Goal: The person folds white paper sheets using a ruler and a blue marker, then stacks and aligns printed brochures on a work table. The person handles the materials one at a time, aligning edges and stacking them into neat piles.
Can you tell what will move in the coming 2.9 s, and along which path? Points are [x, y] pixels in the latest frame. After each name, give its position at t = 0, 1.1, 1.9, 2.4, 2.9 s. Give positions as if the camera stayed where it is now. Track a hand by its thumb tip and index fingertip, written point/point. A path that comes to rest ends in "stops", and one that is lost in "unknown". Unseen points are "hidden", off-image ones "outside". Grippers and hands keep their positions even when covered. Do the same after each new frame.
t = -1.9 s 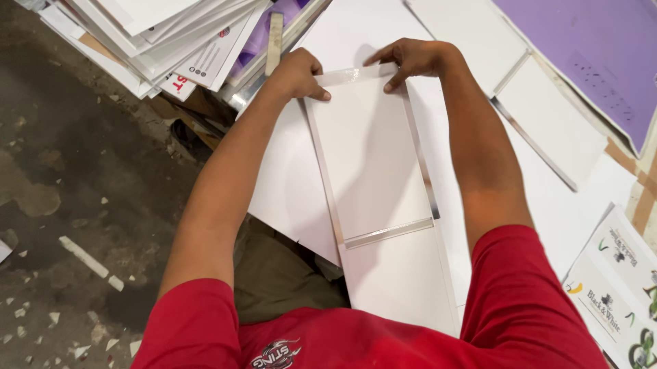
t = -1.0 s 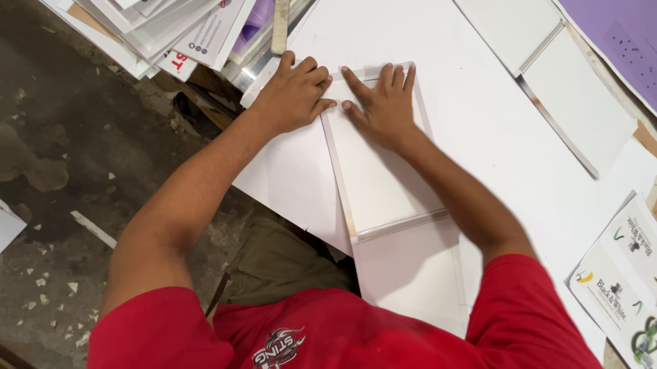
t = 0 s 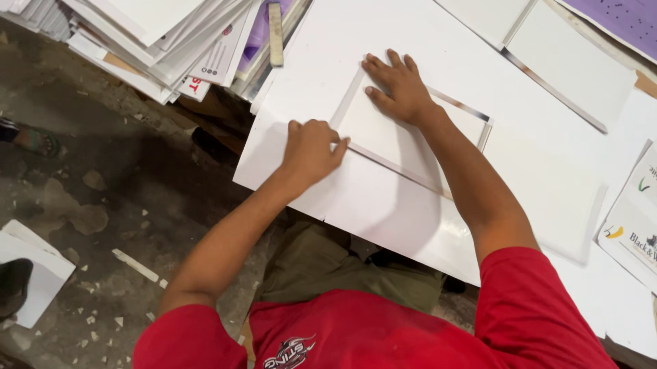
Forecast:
white folded brochure cover: [474, 159] [486, 132] [481, 139] [479, 141] [477, 143]
flat beige ruler with blue tip: [275, 35] [331, 83] hidden hidden [296, 154]
left hand: [341, 146]/[331, 153] [343, 73]/[369, 79] unknown
right hand: [368, 90]/[364, 61] [392, 67]/[404, 26] [390, 69]/[408, 23] unknown

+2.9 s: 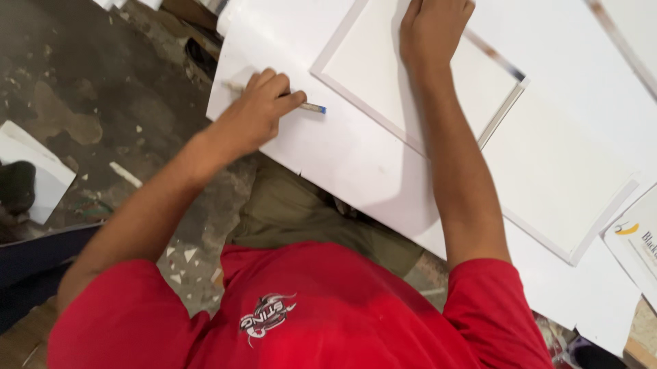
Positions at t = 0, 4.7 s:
flat beige ruler with blue tip: [277, 98] [280, 21]
left hand: [275, 106]/[304, 96] [211, 9]/outside
right hand: outside [560, 116]/[638, 106]

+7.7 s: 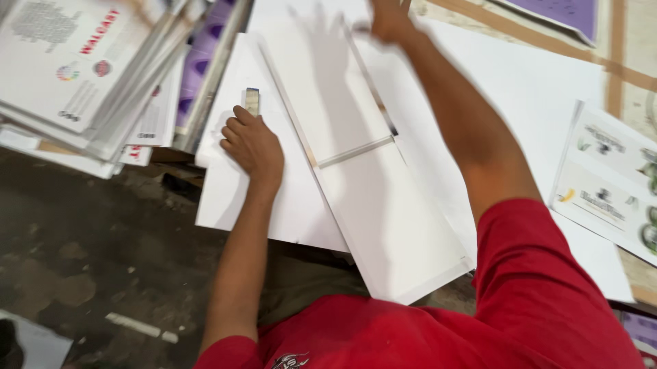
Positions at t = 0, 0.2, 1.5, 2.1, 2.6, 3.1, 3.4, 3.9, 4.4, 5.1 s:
white folded brochure cover: [356, 152] [338, 143] [379, 153] [372, 153] [389, 155] [402, 153] [391, 148] [384, 153] [389, 140] [411, 183]
flat beige ruler with blue tip: [253, 111] [246, 101] hidden [470, 204] [478, 192] [436, 241] [486, 184] [387, 189] [329, 167] [232, 132]
left hand: [258, 119]/[240, 113] [252, 113]/[240, 107] [317, 40]/[313, 45] [455, 200]/[456, 197] [478, 193]/[495, 192] [436, 252]/[445, 254] [481, 183]/[507, 177] [379, 213]/[395, 185] [227, 108]/[215, 94] [294, 122]/[284, 130]
right hand: [332, 35]/outside [332, 161]/[341, 123] [415, 202]/[431, 169] [468, 242]/[488, 230] [435, 267]/[460, 248] [434, 262]/[488, 241] [431, 264]/[468, 242] [470, 258]/[481, 247] [412, 145]/[424, 116] [355, 68]/[347, 48]

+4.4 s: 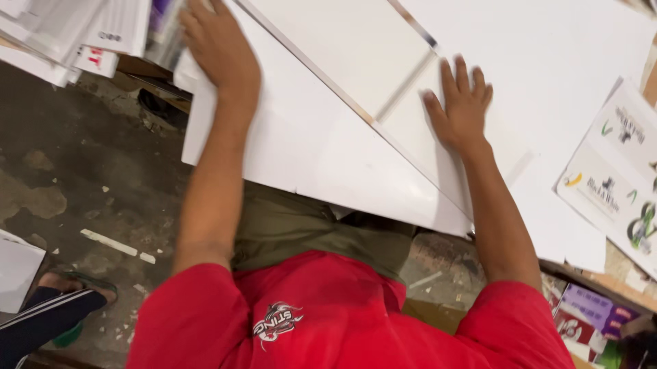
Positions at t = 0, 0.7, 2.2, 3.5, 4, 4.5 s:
white folded brochure cover: [404, 87] [428, 146] [425, 147] [414, 149] [432, 151] [427, 143]
flat beige ruler with blue tip: [331, 108] [222, 47] stops
left hand: [216, 14]/outside [298, 46]/[284, 55] [300, 43]/[286, 45] [300, 41]/[261, 15] [321, 48]/[273, 11] [309, 36]/[298, 41]
right hand: [426, 96]/[446, 64] outside outside outside [376, 1]/outside [369, 9]/outside

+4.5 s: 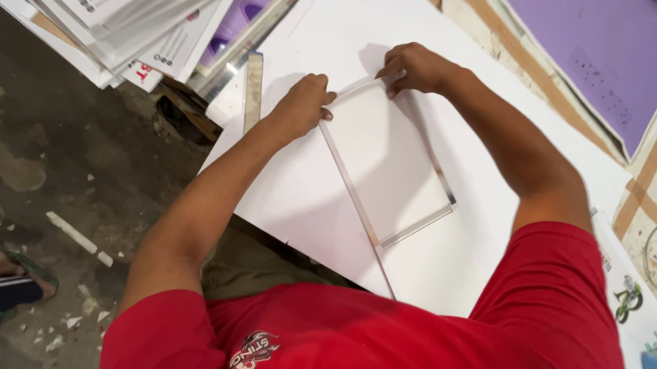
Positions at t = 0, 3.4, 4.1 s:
white folded brochure cover: [416, 225] [449, 209] [392, 147]
flat beige ruler with blue tip: [253, 92] hidden [356, 52]
right hand: [390, 96]/[380, 80] [384, 89]/[394, 81] [423, 75]/[439, 64]

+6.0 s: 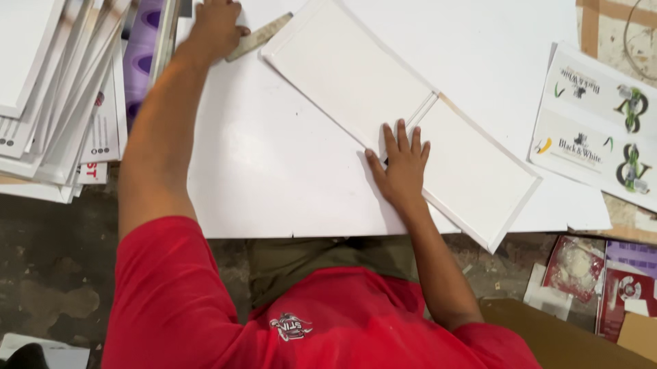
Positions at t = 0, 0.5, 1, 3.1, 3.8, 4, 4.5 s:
white folded brochure cover: [416, 123] [408, 126] [406, 125] [388, 161] [398, 152] [397, 149] [394, 158]
flat beige ruler with blue tip: [259, 37] [263, 79] [267, 114] hidden [205, 103] stops
left hand: [251, 26]/[242, 15] [216, 46]/[209, 18] [265, 130]/[272, 92] [206, 65]/[206, 65] [255, 122]/[250, 119] [255, 124]/[253, 122] [255, 117]/[245, 116]
right hand: [368, 150]/[391, 123] [379, 158]/[381, 134] [396, 156]/[391, 134] [295, 42]/[285, 31] [297, 48]/[288, 45] [298, 46]/[270, 32] [302, 40]/outside

